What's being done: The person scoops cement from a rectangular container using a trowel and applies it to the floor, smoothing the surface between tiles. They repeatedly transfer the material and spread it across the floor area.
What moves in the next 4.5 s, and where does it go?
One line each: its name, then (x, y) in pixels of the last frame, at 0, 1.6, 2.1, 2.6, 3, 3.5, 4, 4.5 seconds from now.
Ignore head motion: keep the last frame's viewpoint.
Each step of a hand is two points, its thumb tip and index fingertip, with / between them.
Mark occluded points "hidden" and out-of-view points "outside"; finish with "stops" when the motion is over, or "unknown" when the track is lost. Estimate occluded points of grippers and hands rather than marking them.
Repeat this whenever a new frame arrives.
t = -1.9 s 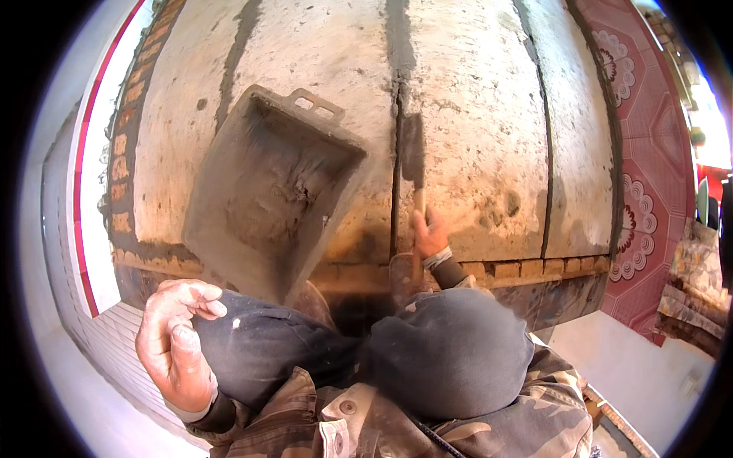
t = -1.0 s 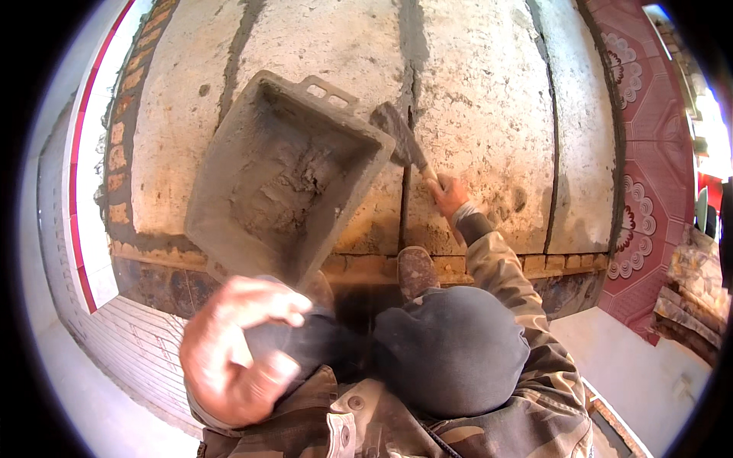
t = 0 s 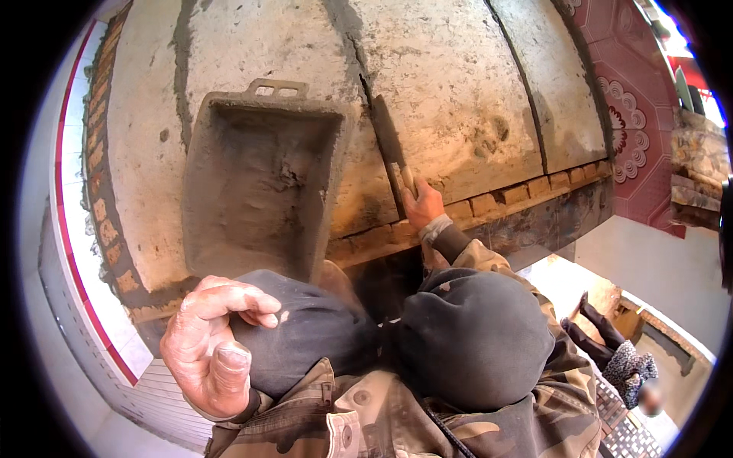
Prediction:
wooden-handled trowel: (402, 165) (413, 206) (406, 200) (409, 218) (460, 153) (384, 91) (328, 145) (305, 204)
left hand: (238, 355)/(248, 294) (301, 361)/(275, 293) (280, 380)/(255, 307) (314, 371)/(282, 283) (245, 343)/(248, 274) (374, 358)/(359, 355) (383, 429)/(368, 409) (359, 420)/(346, 402)
right hand: (404, 189)/(409, 185) (419, 225)/(415, 210) (407, 213)/(406, 202) (412, 237)/(407, 237) (468, 190)/(459, 186) (404, 112)/(415, 118) (342, 134)/(350, 113) (311, 196)/(317, 167)

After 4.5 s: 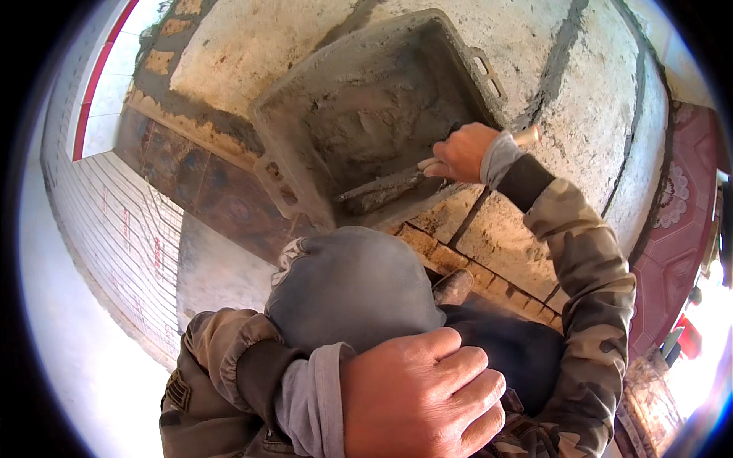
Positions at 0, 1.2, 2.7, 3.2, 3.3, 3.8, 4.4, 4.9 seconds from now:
wooden-handled trowel: (419, 172) (540, 149) (538, 201) (522, 198) (519, 209) (558, 128) (544, 146) (573, 126)
left hand: (461, 423)/(463, 404) (481, 369)/(513, 356) (472, 357)/(496, 353) (480, 348)/(500, 343) (483, 349)/(508, 343) (500, 344)/(497, 342) (515, 350)/(531, 336) (512, 350)/(534, 338)
right hand: (434, 173)/(457, 158) (528, 163)/(522, 164) (518, 211)/(516, 207) (522, 213)/(521, 219) (524, 219)/(525, 225) (558, 136)/(561, 145) (543, 151)/(533, 164) (570, 140)/(567, 145)

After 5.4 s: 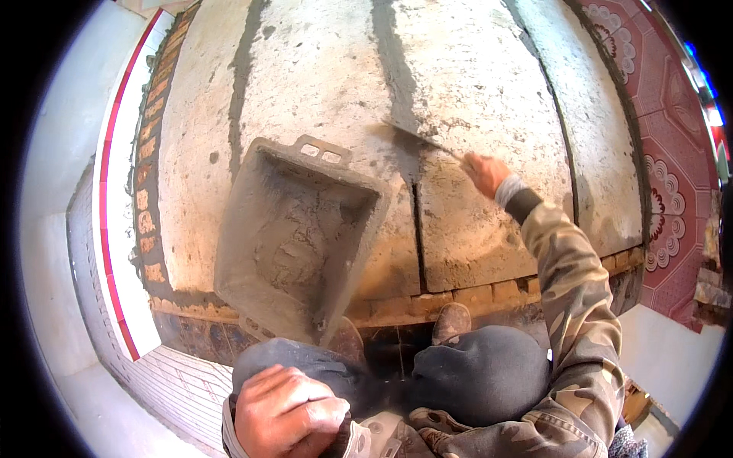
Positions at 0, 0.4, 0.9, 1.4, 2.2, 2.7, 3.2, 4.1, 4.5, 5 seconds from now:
wooden-handled trowel: (449, 152) (456, 224) (429, 117) (450, 221) (472, 218) (361, 196) (335, 266) (447, 247) (436, 247) (435, 249)
left hand: (343, 418)/(342, 408) (336, 420)/(339, 423) (343, 446)/(338, 432) (347, 430)/(347, 420) (343, 450)/(334, 441) outside outside (319, 438)/(321, 435) (324, 434)/(325, 437) (320, 444)/(321, 442)
right hand: (462, 165)/(467, 163) (463, 237)/(470, 237) (425, 120)/(426, 139) (453, 224)/(455, 242) (482, 232)/(485, 244) (376, 191)/(387, 174) (348, 256)/(353, 233) (443, 272)/(443, 267) (434, 273)/(435, 263) (434, 275)/(435, 267)

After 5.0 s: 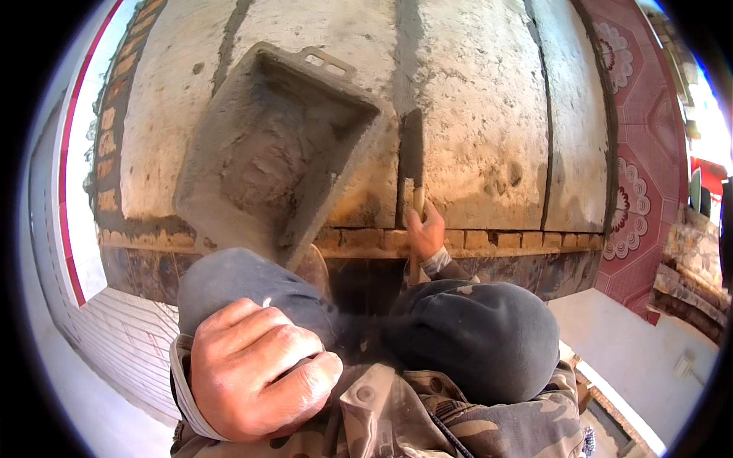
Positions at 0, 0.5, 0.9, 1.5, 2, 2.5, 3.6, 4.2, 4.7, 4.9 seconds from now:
wooden-handled trowel: (418, 183) (402, 120) (321, 96) (390, 91) (362, 167) (293, 171) (418, 194) (418, 195) (422, 197) (428, 198)
rectangular cement tub: (279, 153) (279, 153) (279, 153) (264, 142) (256, 114) (247, 110) (239, 108) (282, 91) stops
left hand: (315, 373)/(323, 367) (340, 391)/(332, 384) (165, 253)/(166, 249) (144, 201)/(165, 198) (126, 83)/(141, 101) (131, 69)/(142, 91) (115, 68)/(127, 79) (146, 24)/(159, 24) (144, 38)/(155, 35) (149, 36)/(159, 35)
right hand: (415, 208)/(416, 202) (414, 135)/(419, 137) (336, 104)/(352, 95) (405, 99)/(421, 96) (379, 175)/(386, 170) (313, 178)/(328, 170) (417, 217)/(417, 204) (411, 216)/(411, 207) (417, 219)/(416, 212) (428, 218)/(426, 215)

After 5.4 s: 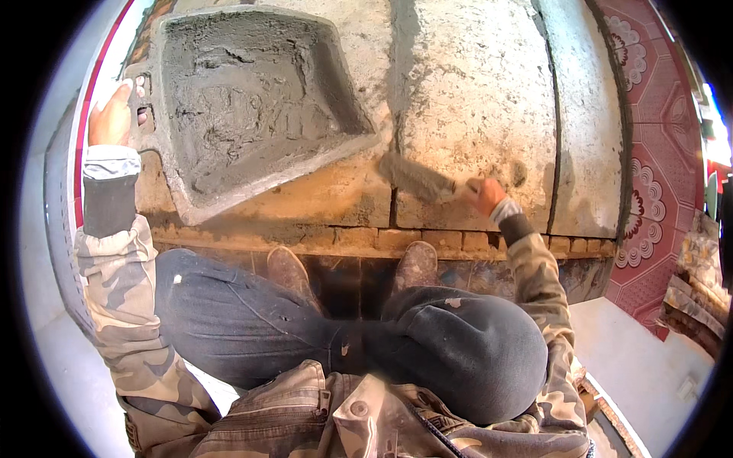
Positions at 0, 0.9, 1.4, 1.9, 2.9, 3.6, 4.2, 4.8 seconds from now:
wooden-handled trowel: (454, 190) (461, 207) (447, 136) (439, 66) (440, 108) (447, 104) (393, 103) (342, 126)
rectangular cement tub: (259, 108) (248, 112) (241, 121) (241, 121) (250, 111) (251, 106) (246, 110) (237, 112)
left hand: (125, 83)/(136, 80) (123, 98)/(133, 92) (110, 126)/(118, 119) (103, 130)/(109, 126) (123, 110)/(127, 109) (129, 102)/(136, 103) (134, 88)/(142, 90) (144, 73)/(153, 86)
right hand: (460, 190)/(468, 191) (469, 215)/(477, 213) (459, 143)/(469, 136) (446, 74)/(458, 74) (445, 110)/(456, 118) (460, 111)/(457, 100) (404, 102)/(424, 96) (360, 130)/(377, 125)

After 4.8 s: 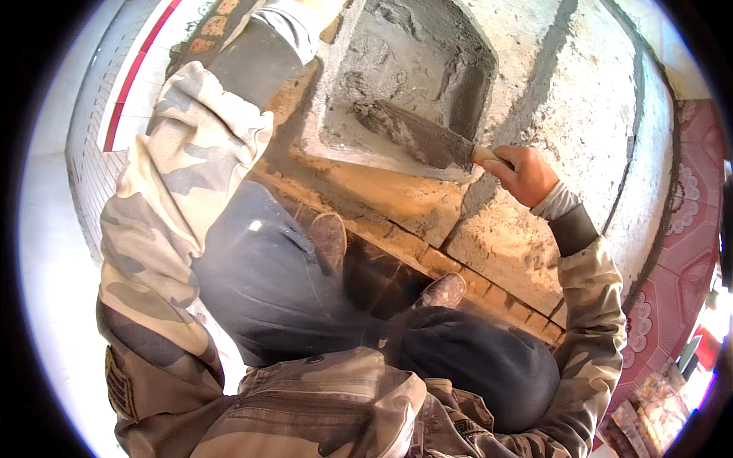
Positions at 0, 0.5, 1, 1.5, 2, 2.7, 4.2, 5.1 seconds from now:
wooden-handled trowel: (472, 152) (480, 191) (516, 274) (505, 264) (478, 288) (490, 283) (498, 271) (513, 72)
rectangular cement tub: (401, 80) (394, 82) (387, 87) (385, 86) (380, 86) (374, 92) (383, 87) (418, 70)
left hand: outside outside outside outside outside outside outside outside/(329, 4)
right hand: (487, 167)/(497, 169) (500, 213)/(502, 215) (497, 298)/(500, 295) (501, 287)/(500, 291) (478, 299)/(483, 300) (490, 297)/(495, 296) (503, 272)/(509, 282) (525, 87)/(539, 97)

